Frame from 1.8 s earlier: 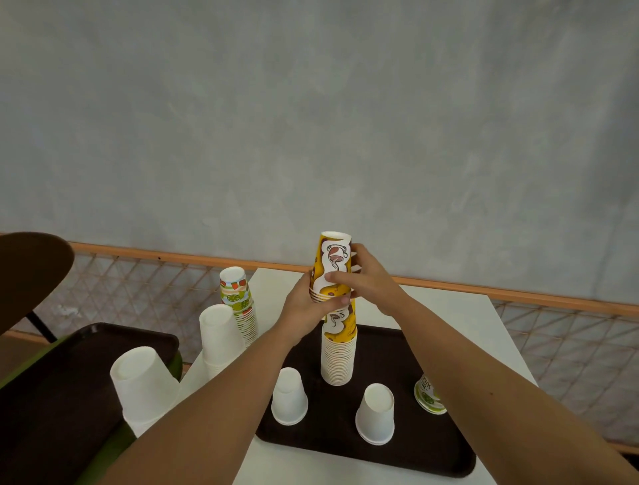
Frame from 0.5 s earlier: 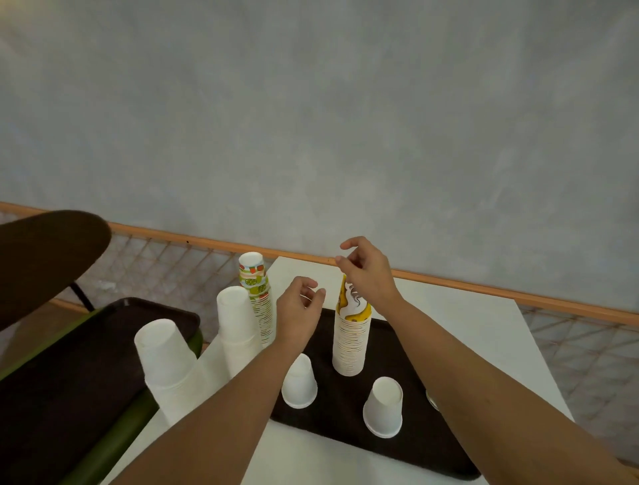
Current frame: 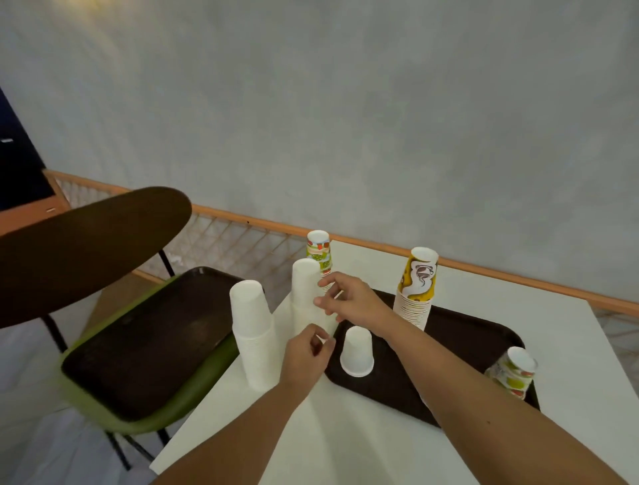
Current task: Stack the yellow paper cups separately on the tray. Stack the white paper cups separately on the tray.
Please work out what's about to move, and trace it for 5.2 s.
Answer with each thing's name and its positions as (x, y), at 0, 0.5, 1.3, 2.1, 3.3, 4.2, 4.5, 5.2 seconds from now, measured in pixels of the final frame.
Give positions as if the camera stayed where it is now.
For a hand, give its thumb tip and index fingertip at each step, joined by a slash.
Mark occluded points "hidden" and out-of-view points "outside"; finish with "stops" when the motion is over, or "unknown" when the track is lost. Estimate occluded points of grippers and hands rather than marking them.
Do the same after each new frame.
stack of wide white paper cups: (256, 336) (256, 336) (266, 331) (314, 339) (378, 350) (391, 347) (389, 345) (405, 352)
small bunch of white paper cups: hidden hidden hidden hidden (404, 260) (454, 349) (449, 384) (449, 384)
left hand: (333, 337)/(327, 339) (263, 388)/(248, 394) (281, 383)/(259, 351) (325, 409)/(314, 370) (387, 414)/(370, 364) (412, 409)/(380, 359) (408, 402)/(378, 355) (416, 408)/(387, 359)
right hand: (312, 299)/(315, 286) (234, 318)/(260, 274) (247, 320)/(266, 289) (295, 309)/(323, 285) (391, 255)/(399, 255) (437, 354)/(459, 329) (435, 348)/(455, 324) (402, 319)/(408, 295)

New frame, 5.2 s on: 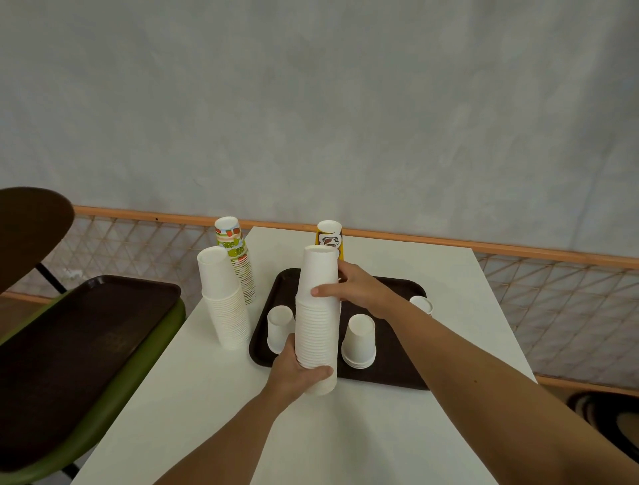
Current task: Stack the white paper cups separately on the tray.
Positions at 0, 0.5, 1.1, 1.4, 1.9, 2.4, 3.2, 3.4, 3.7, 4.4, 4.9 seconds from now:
stack of wide white paper cups: (318, 320) (320, 341) (316, 335) (315, 331) (313, 317) (322, 312) (320, 329) (318, 321) (316, 319) (318, 314) (324, 318)
small bunch of white paper cups: hidden (325, 268) (360, 236) (366, 278) (360, 318) (360, 333) (360, 333) (360, 333) (360, 333) hidden hidden
small bunch of white paper cups: hidden hidden hidden hidden hidden hidden (331, 252) (354, 229) (372, 257) (362, 332) (362, 332)
left hand: (333, 368)/(306, 330) (335, 373)/(309, 336) (331, 378)/(306, 340) (330, 375)/(305, 338) (330, 360)/(303, 324) (339, 353)/(313, 319) (335, 361)/(310, 325) (334, 358)/(309, 323) (332, 358)/(305, 322) (334, 353)/(306, 319) (340, 356)/(312, 319)
right hand: (308, 290)/(314, 266) (316, 274)/(320, 252) (350, 236)/(361, 223) (354, 282)/(374, 265) (352, 318)/(367, 291) (318, 282)/(325, 255) (321, 259)/(329, 241) (344, 235)/(351, 226) (356, 264)/(375, 249) (352, 300)/(365, 269) (316, 285)/(323, 265)

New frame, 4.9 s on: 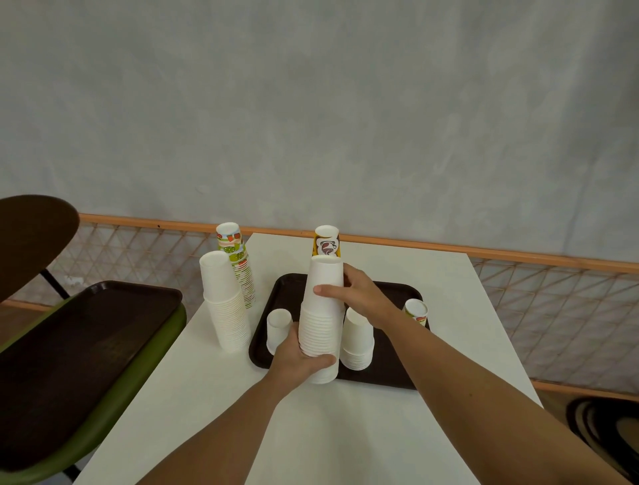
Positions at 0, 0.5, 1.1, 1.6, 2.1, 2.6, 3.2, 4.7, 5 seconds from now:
stack of wide white paper cups: (321, 319) (321, 335) (316, 324) (308, 321) (315, 317) (318, 318) (318, 330) (324, 316) (322, 321)
small bunch of white paper cups: hidden (332, 269) (372, 267) (357, 305) (358, 327) (358, 327) (358, 327) hidden hidden
small bunch of white paper cups: hidden hidden hidden hidden hidden hidden (334, 257) (360, 327) (360, 327)
left hand: (337, 356)/(310, 321) (336, 361)/(311, 325) (331, 360)/(304, 324) (323, 357)/(299, 325) (331, 352)/(306, 321) (334, 350)/(309, 318) (334, 356)/(308, 322) (339, 346)/(315, 315) (336, 347)/(313, 317)
right hand: (314, 287)/(320, 267) (321, 261)/(327, 251) (365, 257)/(380, 254) (342, 304)/(361, 282) (339, 264)/(345, 250) (306, 297)/(313, 272) (324, 256)/(331, 244) (313, 299)/(321, 270) (312, 297)/(321, 272)

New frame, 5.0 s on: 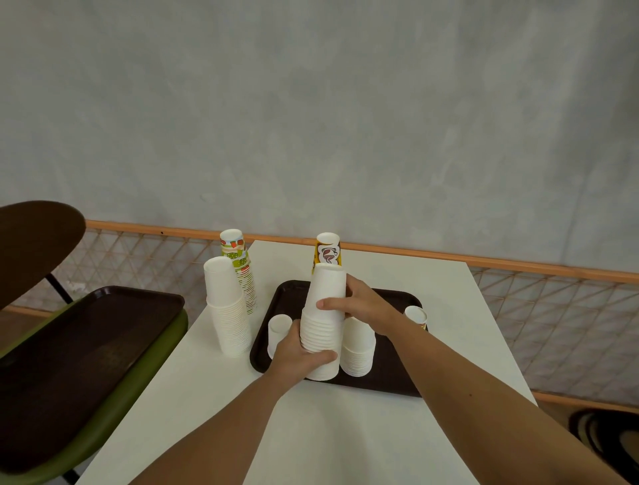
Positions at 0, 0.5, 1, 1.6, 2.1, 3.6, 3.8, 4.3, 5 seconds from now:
stack of wide white paper cups: (323, 326) (319, 330) (315, 328) (320, 315) (323, 305) (312, 309) (313, 305) (318, 296) (321, 309)
small bunch of white paper cups: (326, 290) (342, 263) (361, 289) (359, 322) (359, 322) hidden hidden hidden hidden
left hand: (337, 352)/(314, 322) (332, 356)/(310, 327) (329, 355)/(307, 327) (335, 341)/(310, 311) (339, 326)/(316, 302) (326, 330)/(301, 308) (326, 325)/(304, 306) (334, 316)/(312, 298) (333, 330)/(315, 310)
right hand: (314, 301)/(322, 278) (332, 263)/(338, 251) (347, 296)/(367, 274) (337, 273)/(354, 249) (312, 287)/(321, 266) (344, 294)/(371, 267) (343, 265)/(367, 242) (304, 285)/(318, 266) (328, 250)/(346, 242)

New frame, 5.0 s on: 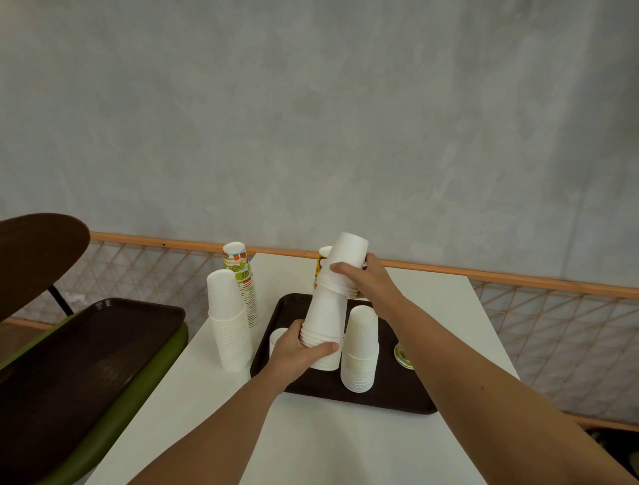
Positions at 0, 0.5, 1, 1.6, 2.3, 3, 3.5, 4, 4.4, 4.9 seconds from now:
stack of wide white paper cups: (323, 323) (315, 321) (316, 314) (324, 299) (330, 316) (313, 307) (318, 302) (334, 279) (348, 269) (365, 287)
small bunch of white paper cups: (343, 264) (367, 285) (363, 329) (363, 329) (363, 329) hidden hidden hidden hidden hidden
small bunch of white paper cups: hidden hidden hidden hidden (343, 271) (366, 287) (364, 321) (364, 321) (364, 321) hidden
left hand: (336, 344)/(318, 324) (328, 344)/(306, 324) (328, 336)/(309, 319) (337, 322)/(321, 307) (344, 333)/(324, 309) (327, 331)/(306, 315) (330, 325)/(310, 309) (349, 300)/(328, 284) (367, 292)/(344, 268) (380, 308)/(358, 279)
right hand: (330, 264)/(349, 256) (354, 290)/(380, 273) (344, 316)/(370, 287) (313, 295)/(331, 271) (328, 276)/(344, 261) (349, 298)/(375, 270) (345, 294)/(370, 265) (317, 279)/(333, 260) (334, 273)/(353, 241) (354, 290)/(371, 259)

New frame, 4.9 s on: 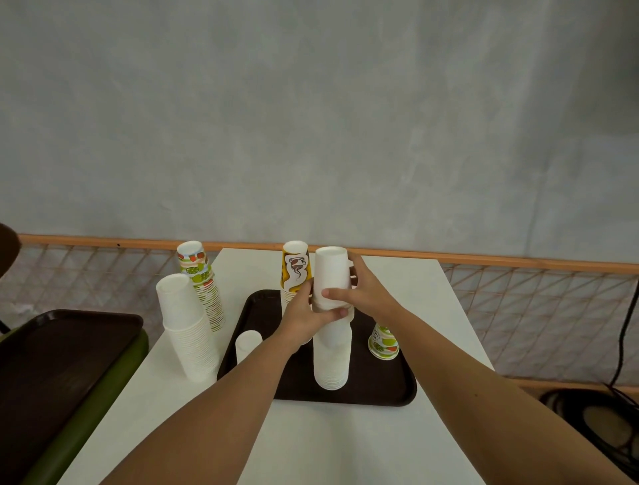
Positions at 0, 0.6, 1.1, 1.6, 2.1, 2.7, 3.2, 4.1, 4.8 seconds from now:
stack of wide white paper cups: (332, 283) (333, 299) stops
stack of narrow white paper cups: (187, 328) (187, 328) (187, 328) (187, 328) (187, 319) (201, 321) (188, 312) (205, 330) (197, 329)
small bunch of white paper cups: hidden hidden hidden hidden hidden hidden hidden (202, 240) (194, 228)
left hand: (349, 306)/(325, 276) (340, 309)/(309, 277) (242, 319)/(239, 321) (189, 374)/(170, 362) (206, 366)/(191, 340) (204, 371)/(195, 343) (196, 365)/(188, 333) (213, 376)/(195, 342) (206, 369)/(188, 337)
right hand: (320, 288)/(337, 253) (336, 248)/(330, 245) (238, 260)/(241, 239) (162, 304)/(192, 263) (154, 305)/(183, 277) (183, 288)/(213, 274) (161, 279)/(196, 263) (180, 243)/(212, 224) (172, 228)/(205, 210)

